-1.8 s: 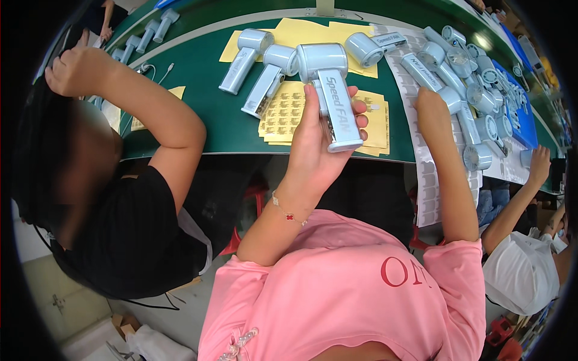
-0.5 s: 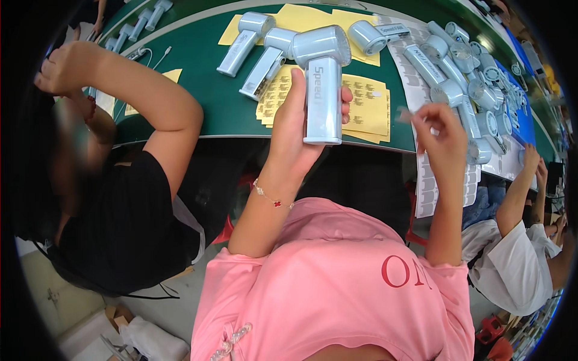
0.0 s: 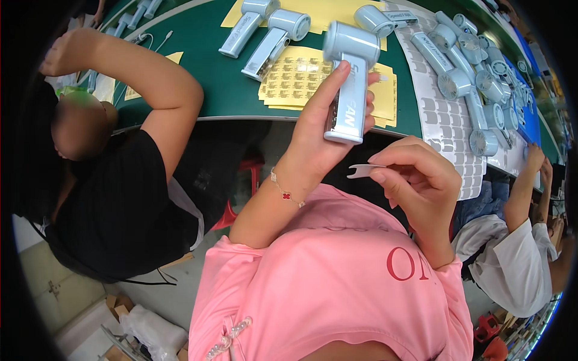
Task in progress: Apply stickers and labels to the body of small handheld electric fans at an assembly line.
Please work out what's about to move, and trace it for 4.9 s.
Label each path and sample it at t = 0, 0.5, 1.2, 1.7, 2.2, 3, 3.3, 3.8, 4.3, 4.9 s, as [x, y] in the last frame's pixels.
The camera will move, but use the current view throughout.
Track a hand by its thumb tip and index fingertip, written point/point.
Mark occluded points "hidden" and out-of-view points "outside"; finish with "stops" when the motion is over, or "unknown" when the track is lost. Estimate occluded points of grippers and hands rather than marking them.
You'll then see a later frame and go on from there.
light blue handheld fan: [350, 79] [357, 84] [356, 88] [361, 93] [362, 94] stops
gray notched sticker: [363, 171] [374, 141] [375, 141] [378, 147] [376, 149] [373, 151] [374, 145] stops
left hand: [334, 61]/[375, 79] [322, 65]/[372, 74] [326, 68]/[368, 73] [332, 71]/[374, 81] [334, 73]/[376, 83] [336, 77]/[377, 86] [336, 78]/[374, 84] [336, 79]/[375, 87] [340, 81]/[382, 93] [335, 78]/[380, 90]
right hand: [375, 173]/[377, 157] [377, 149]/[385, 137] [379, 148]/[385, 136] [379, 153]/[388, 141] [380, 153]/[387, 141] [379, 154]/[385, 142] [378, 150]/[386, 138] [378, 150]/[386, 138] [379, 151]/[387, 141] [381, 151]/[390, 145]

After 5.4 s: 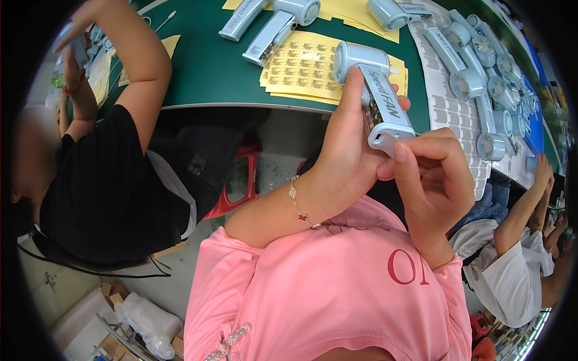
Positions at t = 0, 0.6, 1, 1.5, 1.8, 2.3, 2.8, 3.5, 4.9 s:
light blue handheld fan: [374, 90] [360, 86] [367, 93] [352, 59] [340, 27] [386, 35] [388, 39] [378, 46] [380, 52]
small white applicator tab: [396, 71] [396, 71] [396, 71] [396, 71] [396, 71] [393, 73] [395, 80] [398, 100] [388, 113]
clear printed label: hidden hidden hidden hidden hidden hidden hidden [380, 118] [369, 127]
left hand: [352, 72]/[396, 89] [332, 70]/[378, 75] [329, 72]/[386, 83] [330, 39]/[372, 67] [343, 13]/[351, 41] [397, 54]/[361, 54] [401, 59]/[366, 59] [342, 9]/[410, 51] [333, 14]/[408, 55]
right hand: [393, 148]/[404, 145] [386, 145]/[400, 133] [385, 151]/[397, 112] [362, 143]/[342, 130] [405, 74]/[407, 69] [402, 81]/[404, 77] [394, 78]/[400, 80] [398, 113]/[402, 109] [382, 125]/[395, 127]

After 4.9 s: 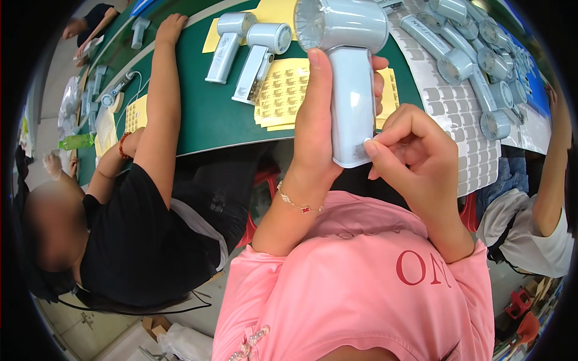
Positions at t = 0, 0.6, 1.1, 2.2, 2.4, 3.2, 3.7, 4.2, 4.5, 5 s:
light blue handheld fan: [349, 77] [194, 60] [210, 74] [222, 79] stops
light blue handheld fan: hidden [371, 11] outside [329, 50] [339, 57] [328, 53] [353, 68] [331, 71] [342, 91] [345, 96]
small white applicator tab: [368, 142] hidden hidden hidden hidden [396, 107] [380, 135] [407, 162] [369, 152] [361, 153]
clear printed label: hidden hidden hidden hidden hidden hidden [368, 144] [393, 171] [359, 158] [355, 157]
left hand: [294, 50]/[383, 65] [209, 63]/[188, 72] [224, 82]/[196, 83] [327, 51]/[340, 73] [354, 66]/[336, 83] [322, 48]/[345, 77] [312, 49]/[379, 79] [317, 66]/[343, 70] [347, 79]/[360, 82] [338, 66]/[364, 78]
right hand: [372, 145]/[385, 144] [386, 13]/outside outside/[363, 0] [376, 88]/[381, 89] [374, 88]/[380, 89] [400, 116]/[402, 115] [388, 136]/[387, 130] [409, 160]/[411, 155] [376, 148]/[378, 144] [369, 150]/[371, 146]

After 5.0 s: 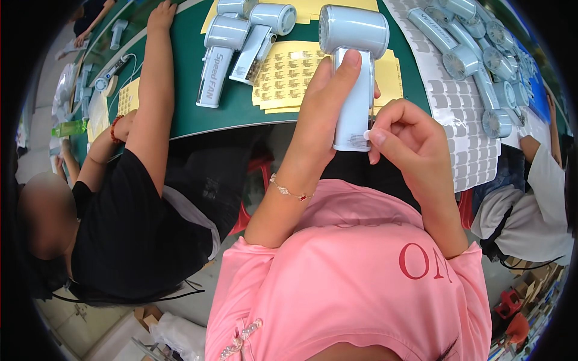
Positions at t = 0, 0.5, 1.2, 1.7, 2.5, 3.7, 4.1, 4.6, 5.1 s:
light blue handheld fan: [354, 72] [353, 74] [351, 78] [338, 76] [341, 63] [317, 50] [336, 77] [360, 96] [360, 97]
gray notched sticker: hidden hidden hidden hidden hidden [439, 119] [394, 181] [374, 160] [376, 160]
small white applicator tab: [367, 134] [364, 137] [362, 135] hidden hidden [376, 90] [376, 90] hidden hidden
clear printed label: [358, 141] [355, 142] [352, 143] [344, 145] hidden hidden hidden hidden hidden
left hand: [345, 45]/[369, 62] [343, 46]/[371, 64] [342, 52]/[363, 72] [331, 55]/[352, 63] [356, 68]/[332, 71] [299, 39]/[322, 39] [312, 51]/[357, 64] [339, 63]/[380, 79] [335, 62]/[377, 78]
right hand: [373, 133]/[375, 130] [372, 135]/[374, 131] [368, 134]/[375, 133] [407, 110]/[409, 117] [381, 90]/[389, 75] [445, 123]/[447, 119] [405, 183]/[405, 169] [390, 162]/[394, 153] [390, 162]/[396, 153]

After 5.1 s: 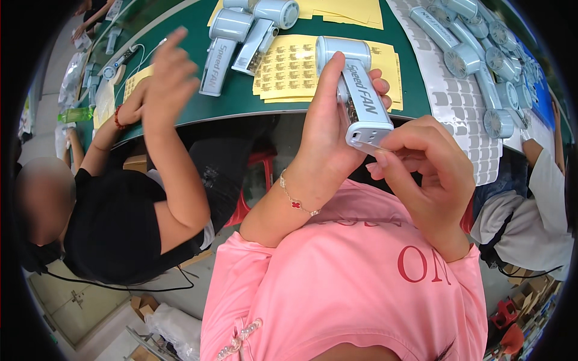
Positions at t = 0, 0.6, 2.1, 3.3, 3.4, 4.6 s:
light blue handheld fan: [357, 88] [358, 92] [355, 93] [309, 22] [310, 12] outside
left hand: [332, 54]/[375, 71] [333, 56]/[375, 72] [333, 59]/[375, 77] [300, 14]/[335, 30] [300, 2]/[333, 19] [359, 43]/[405, 62]
right hand: [382, 151]/[389, 141] [382, 156]/[389, 143] [379, 157]/[389, 147] [347, 81]/[351, 49] [339, 67]/[347, 38] [425, 28]/outside

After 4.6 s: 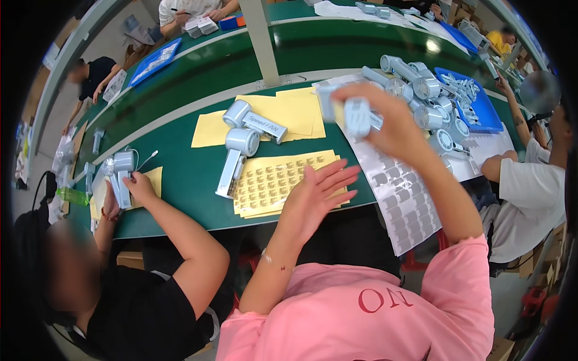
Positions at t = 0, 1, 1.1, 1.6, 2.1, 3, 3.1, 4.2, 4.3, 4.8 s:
light blue handheld fan: [348, 108] [283, 182] [282, 183] [282, 185] [288, 187] [284, 187] [285, 184] [286, 191] [286, 192] [290, 194]
left hand: [305, 163]/[343, 163] [277, 185]/[297, 174] [275, 184]/[297, 173] [277, 186]/[298, 176] [286, 185]/[305, 175] [282, 183]/[301, 175] [279, 181]/[303, 176] [278, 179]/[298, 173] [280, 180]/[299, 174] [280, 180]/[304, 177]
right hand: [352, 130]/[339, 100] [357, 133]/[357, 134] [359, 133]/[359, 132] [364, 141]/[363, 139] [363, 130]/[363, 128] [370, 135]/[370, 134] [371, 135]/[370, 135] [321, 231]/[322, 223] [318, 229]/[319, 222] [316, 229]/[317, 222]

